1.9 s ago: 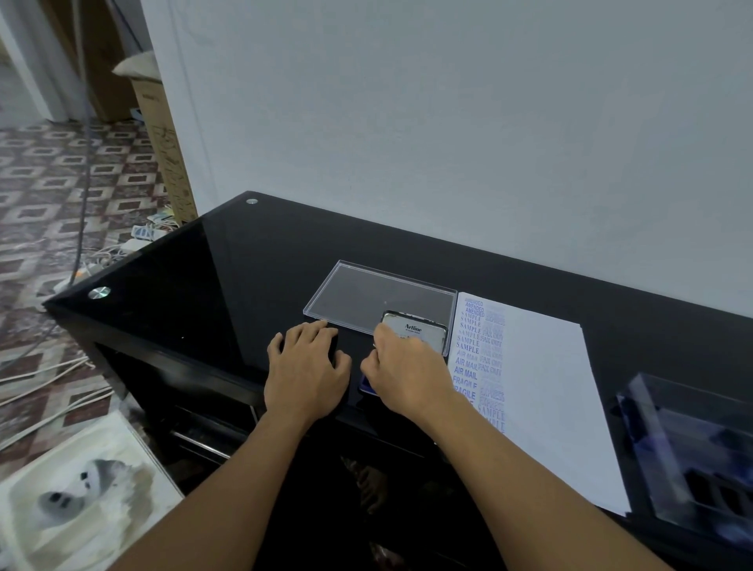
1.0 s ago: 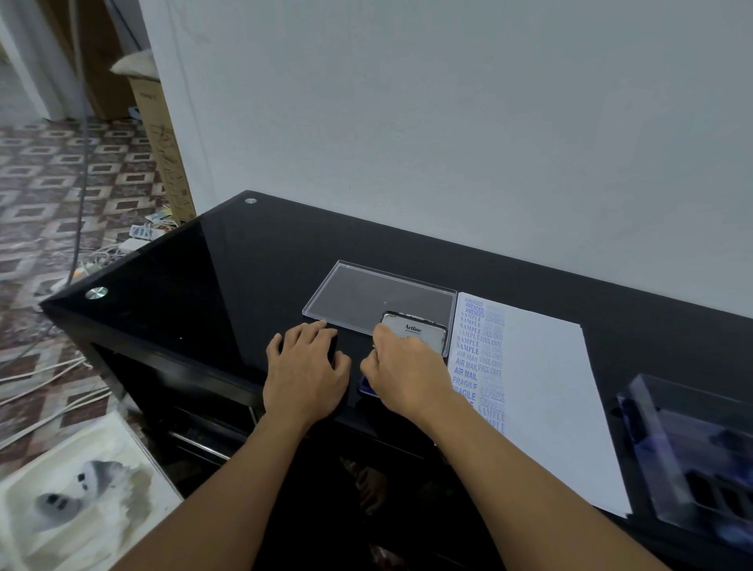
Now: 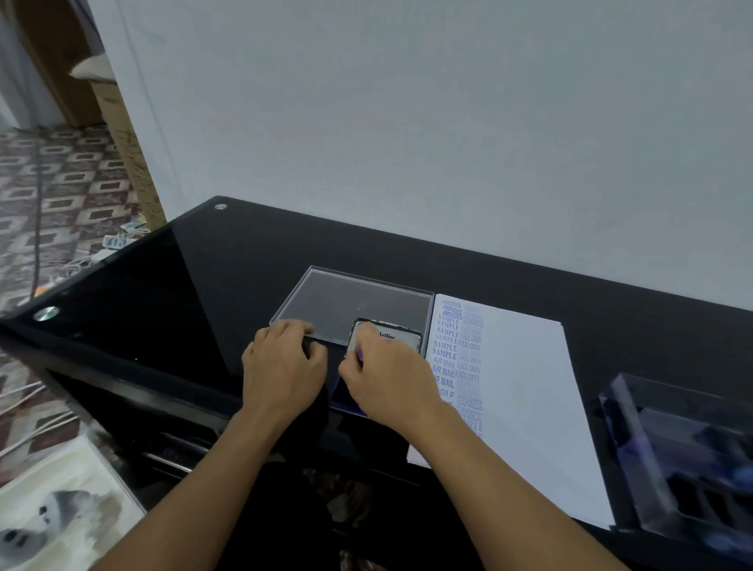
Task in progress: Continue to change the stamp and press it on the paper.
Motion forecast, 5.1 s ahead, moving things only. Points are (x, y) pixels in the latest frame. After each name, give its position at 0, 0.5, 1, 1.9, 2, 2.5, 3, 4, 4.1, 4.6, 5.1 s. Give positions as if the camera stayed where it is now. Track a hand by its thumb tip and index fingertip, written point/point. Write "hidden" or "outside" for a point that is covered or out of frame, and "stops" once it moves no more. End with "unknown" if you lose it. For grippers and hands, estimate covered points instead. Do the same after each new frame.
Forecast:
purple-handled rubber stamp: (359, 356) (501, 316) (509, 298) (498, 303) (498, 303) (493, 307) (493, 307) (492, 306) (492, 306) (493, 306) (524, 281)
left hand: (311, 343)/(312, 329) (431, 294)/(431, 286) (456, 307)/(452, 286) (461, 321)/(449, 299) stops
right hand: (350, 347)/(363, 353) (494, 297)/(507, 317) (503, 286)/(510, 296) (494, 292)/(502, 300) (494, 292)/(501, 301) (494, 291)/(501, 300) (495, 292)/(502, 301) (496, 293)/(504, 300) (497, 293)/(505, 300) (497, 292)/(504, 300) (521, 269)/(527, 278)

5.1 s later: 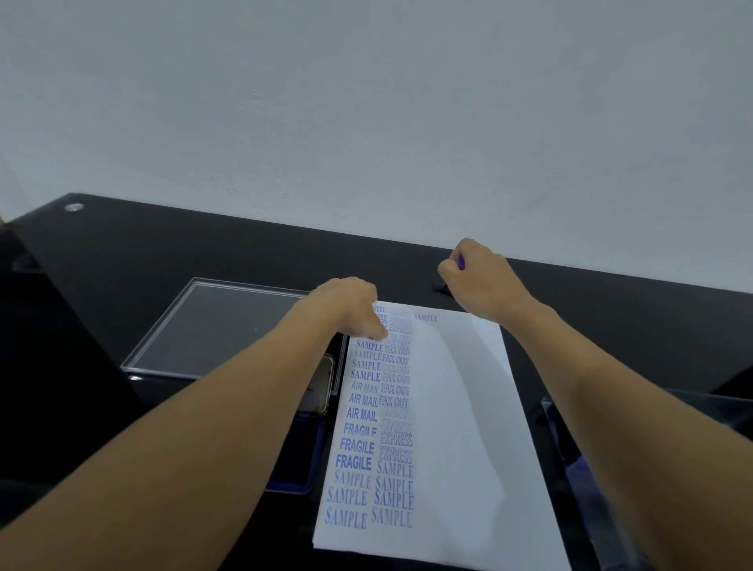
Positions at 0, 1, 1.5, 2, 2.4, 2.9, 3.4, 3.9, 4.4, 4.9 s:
purple-handled rubber stamp: (452, 277) (407, 316) (281, 399) hidden hidden hidden hidden hidden hidden hidden
left hand: (382, 331)/(371, 305) (247, 339)/(242, 314) (205, 396)/(205, 361) (201, 396)/(203, 363) stops
right hand: (447, 263)/(455, 273) (406, 292)/(418, 312) (269, 370)/(298, 392) (240, 401)/(259, 413) (222, 414)/(238, 409) (211, 422)/(236, 415) (227, 412)/(240, 403) stops

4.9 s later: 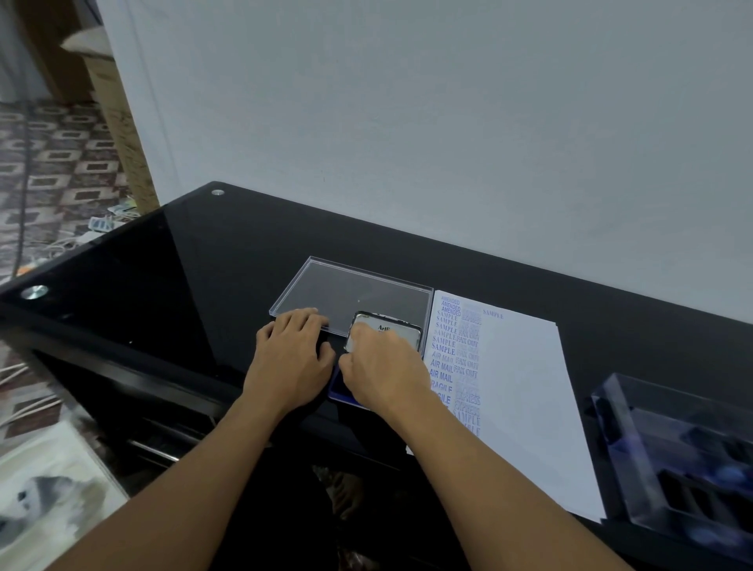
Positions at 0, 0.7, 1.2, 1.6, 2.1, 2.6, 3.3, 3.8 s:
right hand: (352, 349)/(358, 344) (354, 350)/(358, 345) (350, 349)/(358, 349) (350, 350)/(357, 348) (352, 351)/(357, 348) (352, 348)/(357, 346) (354, 346)/(361, 344) (445, 328)/(456, 343)

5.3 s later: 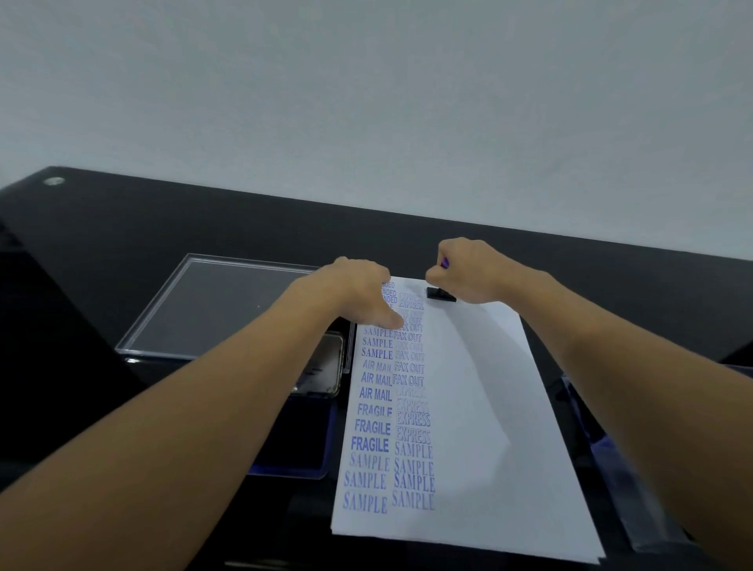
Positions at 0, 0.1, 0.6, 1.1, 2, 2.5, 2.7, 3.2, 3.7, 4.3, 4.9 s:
purple-handled rubber stamp: (441, 285) (439, 286) (438, 289) (432, 291) (430, 293) stops
left hand: (402, 320)/(384, 279) (401, 319)/(383, 278) (401, 318)/(385, 277) (404, 327)/(382, 284) (404, 333)/(383, 283) stops

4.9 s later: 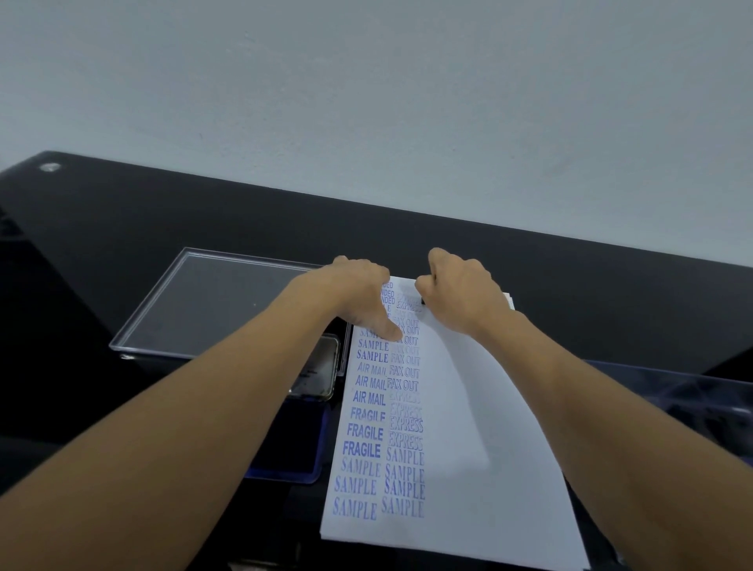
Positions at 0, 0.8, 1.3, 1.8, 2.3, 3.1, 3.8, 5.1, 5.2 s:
purple-handled rubber stamp: (425, 298) (426, 296) (426, 297) (475, 256) (533, 291) (643, 365) (639, 392) (608, 425) (608, 425)
left hand: (398, 337)/(381, 285) (400, 337)/(381, 287) (399, 336)/(380, 285) (400, 335)/(381, 281) (399, 298)/(387, 260) (489, 376)/(476, 345) (624, 419)/(598, 339) (612, 416)/(584, 343) (613, 416)/(584, 344)
right hand: (434, 276)/(443, 282) (434, 272)/(443, 279) (434, 276)/(443, 281) (479, 234)/(490, 244) (538, 278)/(543, 285) (671, 366)/(671, 388) (680, 412)/(687, 417) (737, 428)/(718, 437) (740, 460)/(720, 476)

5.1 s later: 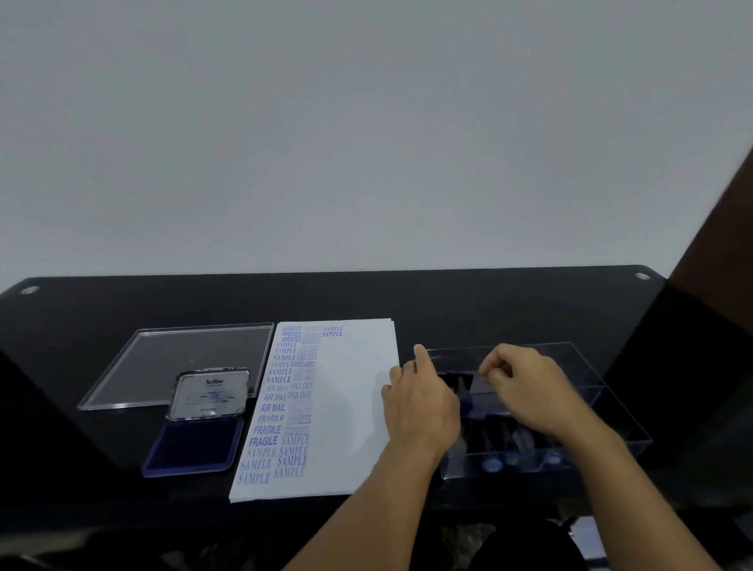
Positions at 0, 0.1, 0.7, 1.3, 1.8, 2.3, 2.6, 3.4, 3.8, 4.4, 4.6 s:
blue-handled rubber stamp: (487, 451) (487, 451) hidden hidden hidden (263, 394) (209, 399) (175, 410) (173, 422) (169, 427) (167, 426)
left hand: (434, 383)/(414, 338) (434, 382)/(414, 339) (436, 378)/(415, 338) (434, 374)/(418, 336) (368, 370)/(372, 358) (136, 391)/(152, 388) (127, 425)/(123, 400) (127, 432)/(128, 409) stops
right hand: (495, 369)/(482, 377) (497, 389)/(484, 401) (473, 432)/(474, 450) (476, 422)/(482, 431) (443, 392)/(454, 404) (249, 375)/(262, 382) (197, 389)/(206, 399) (152, 418)/(164, 418) (152, 425)/(163, 424) stops

